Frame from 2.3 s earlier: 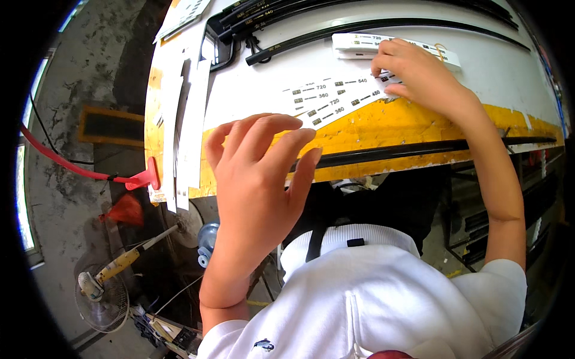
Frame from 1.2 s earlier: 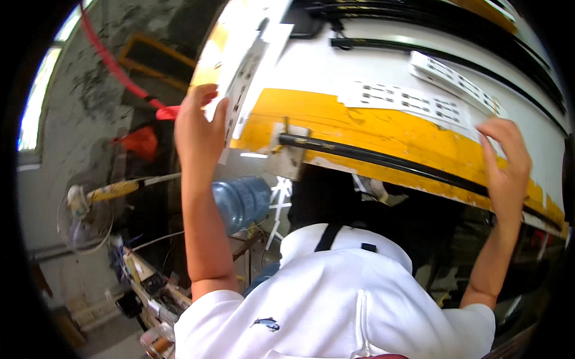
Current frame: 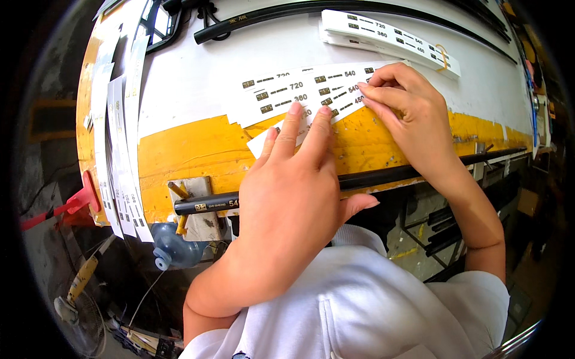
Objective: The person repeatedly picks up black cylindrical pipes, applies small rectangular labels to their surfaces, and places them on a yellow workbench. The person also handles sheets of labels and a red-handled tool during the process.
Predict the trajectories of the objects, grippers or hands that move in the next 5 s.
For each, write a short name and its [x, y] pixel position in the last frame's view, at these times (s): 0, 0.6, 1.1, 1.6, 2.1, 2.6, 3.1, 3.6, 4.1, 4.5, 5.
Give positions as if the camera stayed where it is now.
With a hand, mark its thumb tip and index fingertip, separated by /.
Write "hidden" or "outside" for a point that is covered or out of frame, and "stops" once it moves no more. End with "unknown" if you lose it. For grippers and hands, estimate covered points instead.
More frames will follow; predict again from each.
clear 540 transfer label: [340, 92] [341, 94] [375, 162] [312, 243] [264, 249] [223, 201] [225, 198] stops
left hand: [357, 199]/[323, 134] [353, 197]/[323, 136] [363, 211]/[317, 130] [285, 252]/[272, 248] [238, 256]/[227, 261] [196, 208]/[187, 215] [200, 203]/[191, 214] [203, 204]/[191, 216] stops
right hand: [370, 99]/[367, 88] [365, 84]/[370, 79] [413, 175]/[422, 171] [351, 232]/[364, 226] [308, 240]/[310, 239] [261, 198]/[256, 190] [267, 194]/[252, 179] [271, 198]/[253, 178] [266, 203]/[250, 182] [260, 202]/[243, 186] [265, 203]/[249, 184]

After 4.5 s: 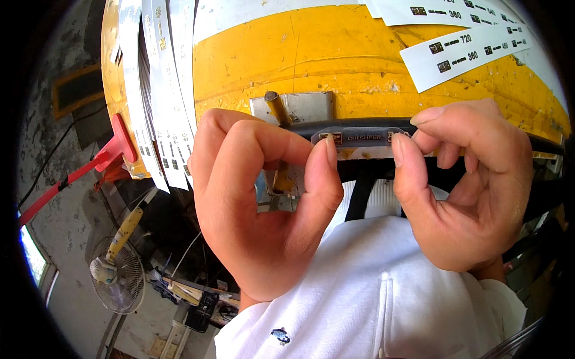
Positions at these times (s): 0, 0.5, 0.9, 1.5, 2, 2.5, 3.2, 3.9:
black pipe marked 540: [407, 126] [407, 126] [407, 126] [407, 126] [407, 126] [407, 126] [450, 134] [461, 133]
right hand: [401, 145]/[421, 115] [405, 147]/[422, 115] [401, 141]/[433, 99] [426, 199]/[395, 150] [420, 182]/[393, 128] [421, 173]/[397, 127] [395, 176]/[350, 124] [360, 182]/[297, 123]

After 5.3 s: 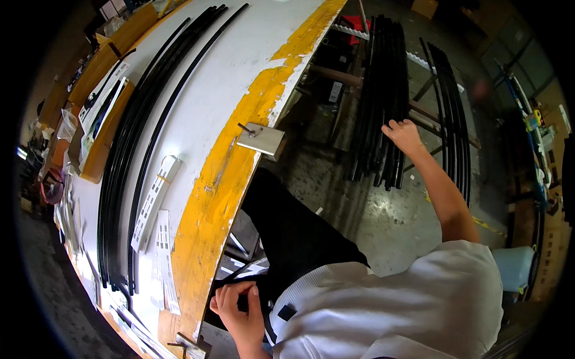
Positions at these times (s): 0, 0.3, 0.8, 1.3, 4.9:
black pipe marked 540: [396, 108] [400, 106] hidden hidden [392, 160]
left hand: [254, 289]/[251, 288] [257, 282]/[255, 280] [272, 281]/[265, 270] outside [381, 189]/[387, 201]
right hand: [393, 132]/[387, 128] [399, 130]/[391, 123] [414, 125]/[402, 114] [386, 120]/[381, 109] unknown

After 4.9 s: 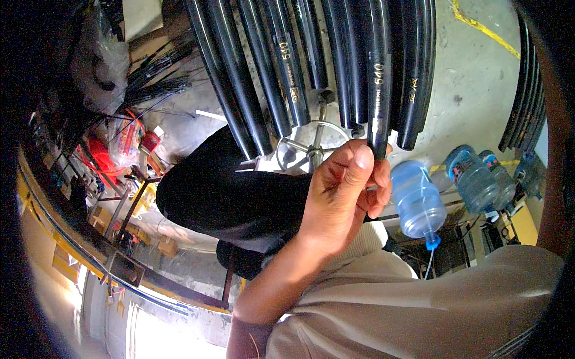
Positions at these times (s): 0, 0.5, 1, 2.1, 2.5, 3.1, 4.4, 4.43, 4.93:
black pipe marked 540: [379, 31] [384, 33] [379, 28] outside [144, 354] outside [199, 330] [200, 329] [201, 339]
clear 540 transfer label: [377, 94] [384, 95] [380, 91] [360, 131] [278, 292] [250, 349] [236, 320] [235, 319] [224, 332]
left hand: [359, 146]/[383, 153] [365, 148]/[373, 165] [352, 144]/[378, 141] [348, 189]/[367, 199] [267, 345]/[283, 324] [245, 356]/[259, 344] [247, 334]/[248, 328] [246, 334]/[248, 328] [239, 334]/[243, 329]

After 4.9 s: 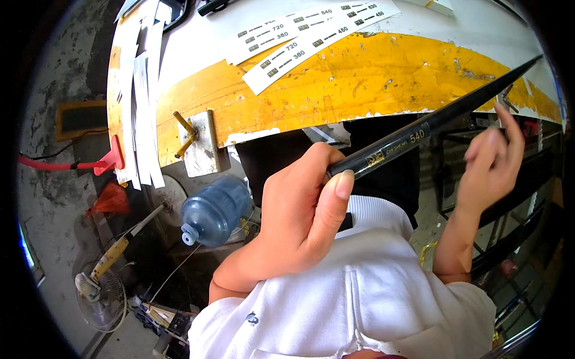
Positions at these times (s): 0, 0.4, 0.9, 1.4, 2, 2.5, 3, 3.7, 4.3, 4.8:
black pipe marked 540: [454, 110] [459, 114] [472, 121] [472, 129] [469, 131] [461, 136] [456, 142] [456, 151] [481, 190] [488, 206]
clear 540 transfer label: [395, 147] [400, 153] [409, 172] [412, 178] [414, 178] [411, 180] [389, 215] hidden hidden hidden
left hand: [349, 177]/[341, 180] [351, 183]/[344, 182] [364, 200]/[355, 189] [366, 212]/[349, 200] [368, 212]/[351, 197] [369, 210]/[352, 197] [377, 212]/[359, 198] [380, 219]/[372, 216] [418, 238]/[410, 241] [423, 242]/[399, 250]
right hand: [494, 126]/[487, 110] [415, 155]/[432, 103] [441, 173]/[455, 128] [419, 181]/[456, 146] [437, 170]/[458, 157] [434, 173]/[446, 159] [358, 255]/[384, 239] [431, 178]/[426, 154] [514, 148]/[503, 170] [517, 166]/[504, 193]

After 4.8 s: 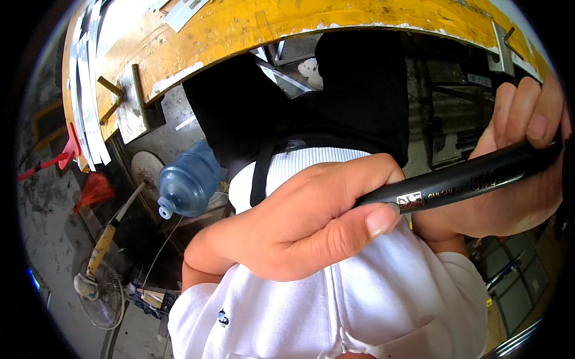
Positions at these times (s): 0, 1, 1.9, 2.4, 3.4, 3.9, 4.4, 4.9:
black pipe marked 540: [521, 159] [517, 192] [507, 206] [505, 204] [504, 208] [503, 214] [503, 209] [504, 203]
left hand: [421, 215]/[382, 218] [390, 216]/[380, 232] [413, 228]/[383, 240] [400, 245]/[381, 250] [399, 236]/[380, 250] [407, 237]/[384, 243] [410, 246]/[381, 244] [374, 157]/[386, 208]
right hand: [547, 108]/[532, 145] [542, 159]/[518, 187] unknown

